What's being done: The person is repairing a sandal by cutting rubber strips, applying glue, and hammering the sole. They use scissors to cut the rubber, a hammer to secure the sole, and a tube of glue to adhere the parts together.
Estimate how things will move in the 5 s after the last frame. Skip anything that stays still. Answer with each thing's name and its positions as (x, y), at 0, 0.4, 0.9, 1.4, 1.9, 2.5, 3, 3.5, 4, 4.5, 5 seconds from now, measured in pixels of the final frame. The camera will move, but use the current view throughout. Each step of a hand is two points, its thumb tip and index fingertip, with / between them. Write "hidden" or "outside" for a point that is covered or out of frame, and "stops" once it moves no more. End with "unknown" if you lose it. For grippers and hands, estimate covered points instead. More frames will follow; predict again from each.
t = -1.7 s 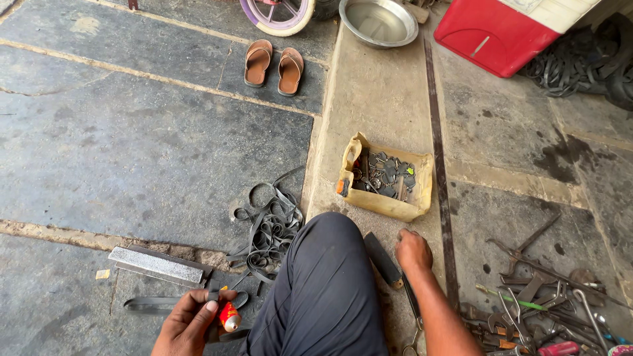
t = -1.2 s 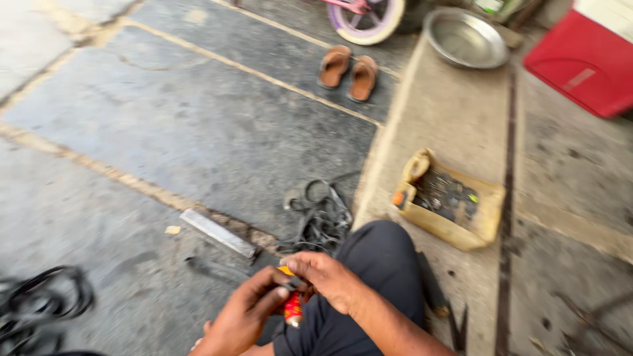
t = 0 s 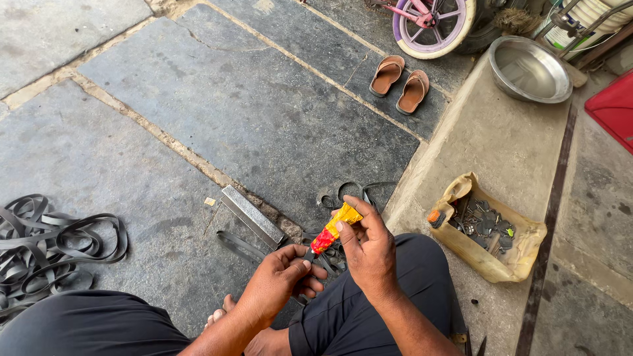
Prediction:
red and yellow glue tube: (333, 228) (330, 232) (330, 233) (341, 224) (341, 224) (321, 256) (302, 274) (314, 272) (328, 272) (332, 275) (437, 230)
small black tube cap: (474, 302) (474, 302) (474, 302) (474, 302) (474, 302) (474, 302) (436, 293) (392, 284) (340, 272) (350, 270) hidden
long black rubber strip: (247, 250) (248, 249) (247, 249) (248, 248) (250, 249) (244, 248) (258, 245) (256, 248) (257, 249) (262, 253) (256, 250)
left hand: (305, 261)/(314, 256) (307, 261)/(316, 259) (306, 263)/(316, 257) (306, 263)/(312, 247) (306, 264)/(315, 247) (301, 256)/(306, 256) (287, 264)/(292, 261) (302, 260)/(307, 262) (314, 260)/(319, 262) (316, 265)/(320, 267) (303, 259)/(305, 258)
right hand: (340, 223)/(346, 198) (335, 228)/(341, 203) (333, 230)/(340, 204) (344, 221)/(354, 196) (344, 222)/(353, 196) (328, 238)/(318, 236) (480, 274)/(486, 271) (433, 260)/(436, 251) (346, 278)/(343, 268) (349, 269)/(350, 256) (460, 238)/(460, 230)

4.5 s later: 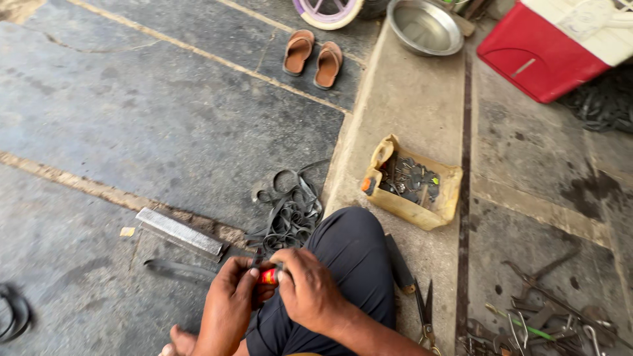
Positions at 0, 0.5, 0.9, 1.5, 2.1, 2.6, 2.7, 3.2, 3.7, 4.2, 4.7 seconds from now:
red and yellow glue tube: (268, 276) (364, 201) (427, 194) stops
long black rubber strip: (190, 274) (182, 273) (182, 278) (184, 274) (215, 275) (229, 273) stops
flat rubber-covered wooden block: (400, 265) (397, 259) (395, 256) (394, 253) (374, 268) (361, 281) (362, 280) stops
left hand: (254, 268)/(258, 268) (238, 266)/(241, 264) (252, 267)/(260, 255) (244, 267)/(249, 270) (321, 284)/(323, 279) (348, 277)/(345, 265) stops
right hand: (280, 267)/(277, 254) (385, 203)/(384, 195) (332, 232)/(336, 217) (393, 266)/(402, 252) (369, 269)/(366, 252) (360, 286)/(374, 263) (375, 281)/(382, 257) (361, 308)/(360, 269) (360, 310)/(360, 268) (358, 310)/(358, 269) (363, 305)/(365, 264)

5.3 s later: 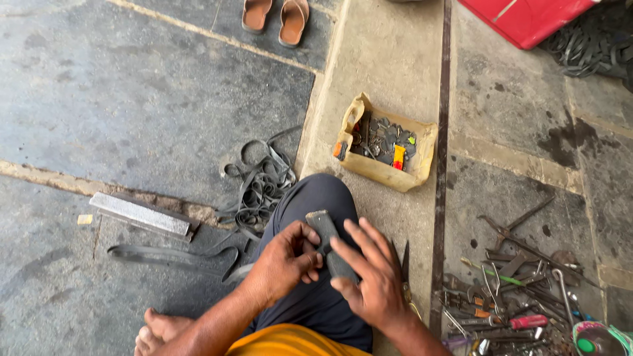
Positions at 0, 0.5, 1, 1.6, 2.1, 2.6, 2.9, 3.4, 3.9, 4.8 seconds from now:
long black rubber strip: (190, 261) (193, 262) (194, 263) (191, 263) (212, 198) (111, 204) (164, 238) (115, 239) (126, 232) (136, 207)
flat rubber-covered wooden block: (331, 251) (333, 255) (333, 256) (332, 256) (376, 216) (369, 249) stops
left hand: (317, 258)/(316, 244) (322, 257)/(321, 243) (320, 259)/(320, 242) (319, 259)/(318, 244) (205, 219)/(204, 211) (106, 217)/(105, 210) (141, 221)/(137, 207) (77, 213)/(69, 208) (107, 211)/(106, 205) (135, 208)/(129, 201)
right hand: (337, 283)/(339, 241) (332, 286)/(333, 243) (333, 286)/(334, 245) (332, 280)/(339, 243) (380, 239)/(397, 206) (302, 221)/(302, 209) (184, 309)/(160, 262) (183, 290)/(166, 251) outside (175, 281)/(155, 250)

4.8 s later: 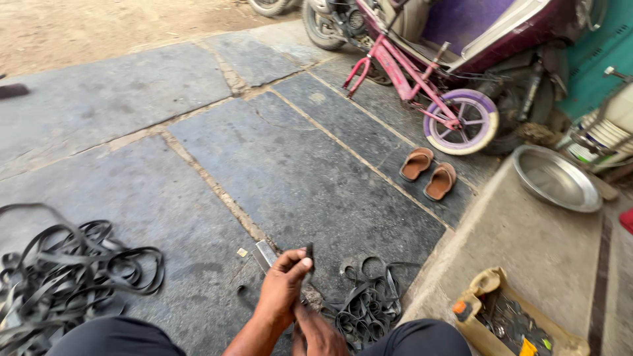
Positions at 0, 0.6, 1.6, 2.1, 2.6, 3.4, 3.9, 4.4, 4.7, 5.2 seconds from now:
long black rubber strip: (310, 262) (317, 263) (335, 249) (332, 264) (333, 267) (369, 309) (292, 320) (289, 312) (356, 320) (338, 335)
left hand: (310, 262)/(308, 256) (314, 255)/(310, 249) (329, 254)/(324, 250) (330, 261)/(324, 254) (324, 269)/(323, 265) (351, 319)/(343, 307) outside outside (331, 300)/(328, 295) (331, 305)/(342, 298)
right hand: (300, 334)/(299, 300) (292, 309)/(298, 272) unknown

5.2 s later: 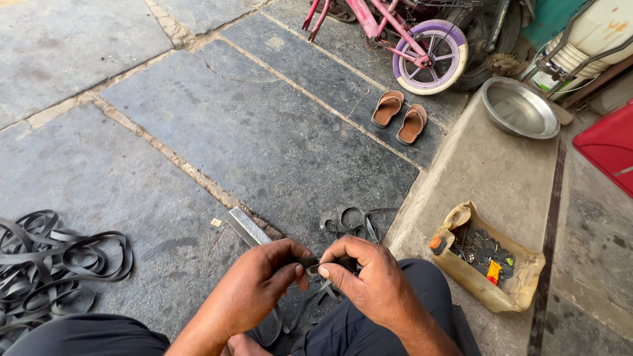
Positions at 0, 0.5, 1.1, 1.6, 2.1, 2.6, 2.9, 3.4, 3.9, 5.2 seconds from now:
long black rubber strip: (309, 297) (304, 307) (298, 311) (304, 274) (280, 266) (279, 247) (279, 255) (267, 252) (260, 247) (258, 253)
metal hammer: hidden hidden hidden hidden hidden hidden hidden (450, 271) (262, 234) (269, 250)
left hand: (299, 269)/(310, 260) (300, 271)/(311, 262) (301, 272)/(312, 265) (301, 264)/(298, 271) (271, 250)/(269, 250) (269, 251)/(263, 250) (271, 254)/(264, 266) (259, 257)/(258, 257) (252, 252)/(250, 255) (252, 256)/(251, 257)
right hand: (323, 267)/(327, 265) (318, 265)/(322, 262) (313, 261)/(320, 257) (340, 270)/(336, 257) (431, 250)/(433, 234) outside outside (433, 296)/(437, 279) (264, 250)/(270, 239) (272, 262)/(280, 256)

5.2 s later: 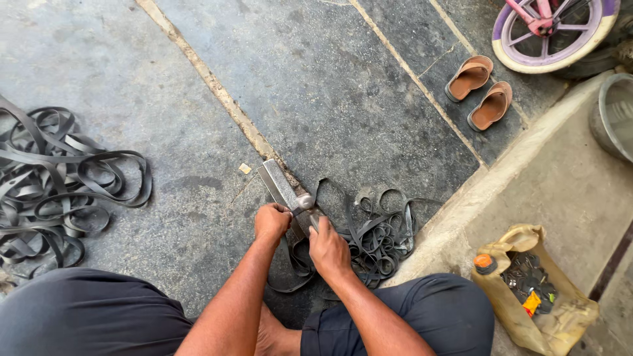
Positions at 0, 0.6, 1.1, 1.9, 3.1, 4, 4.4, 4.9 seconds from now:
long black rubber strip: (296, 213) (291, 216) (290, 219) (294, 214) (312, 237) outside (281, 210) (345, 237)
metal hammer: (311, 216) (310, 223) (307, 227) (310, 219) (525, 309) hidden hidden hidden
left hand: (289, 215)/(288, 215) (288, 216)/(287, 216) (288, 215)/(287, 217) (287, 217)/(286, 219) (324, 211)/(318, 214) (539, 334)/(507, 328) (156, 126)/(164, 122) (337, 260)/(332, 245)
right hand: (312, 230)/(321, 224) (309, 234)/(319, 224) (312, 238)/(322, 227) (310, 235)/(320, 226) (503, 314)/(502, 313) (424, 318)/(459, 253) (348, 261)/(353, 254) (356, 255)/(351, 234)

